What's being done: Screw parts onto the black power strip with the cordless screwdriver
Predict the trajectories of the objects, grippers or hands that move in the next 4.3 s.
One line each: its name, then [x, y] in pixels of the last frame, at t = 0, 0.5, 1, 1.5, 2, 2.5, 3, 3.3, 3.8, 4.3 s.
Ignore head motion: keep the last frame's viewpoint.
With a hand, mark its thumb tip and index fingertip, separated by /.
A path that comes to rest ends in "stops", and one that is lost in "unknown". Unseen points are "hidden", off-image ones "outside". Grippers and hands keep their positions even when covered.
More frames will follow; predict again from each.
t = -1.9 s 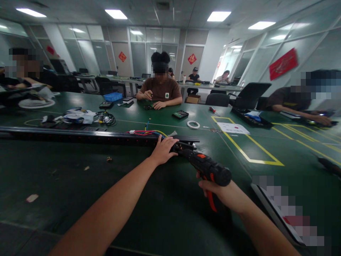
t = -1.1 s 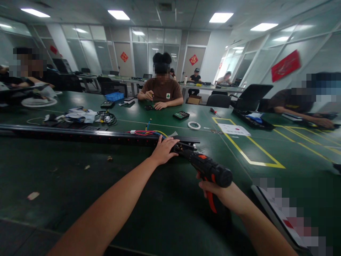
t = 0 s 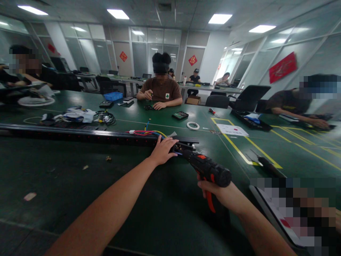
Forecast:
right hand: [198, 184]/[199, 181] [198, 184]/[199, 181] [197, 184]/[199, 181] [197, 183]/[198, 181] [197, 184]/[194, 176] [197, 184]/[198, 181] stops

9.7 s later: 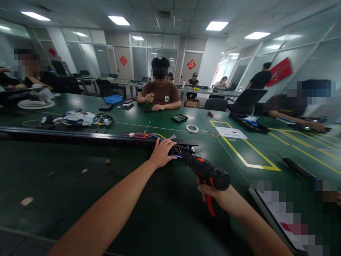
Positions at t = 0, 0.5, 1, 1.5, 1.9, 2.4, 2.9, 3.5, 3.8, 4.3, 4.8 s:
right hand: [198, 188]/[199, 185] [198, 187]/[199, 184] [198, 187]/[199, 185] [197, 187]/[196, 182] [196, 187]/[193, 178] [196, 187]/[197, 184] [197, 187]/[198, 184] [197, 188]/[198, 184] [197, 187]/[198, 184] [197, 187]/[199, 185] [197, 188]/[196, 183]

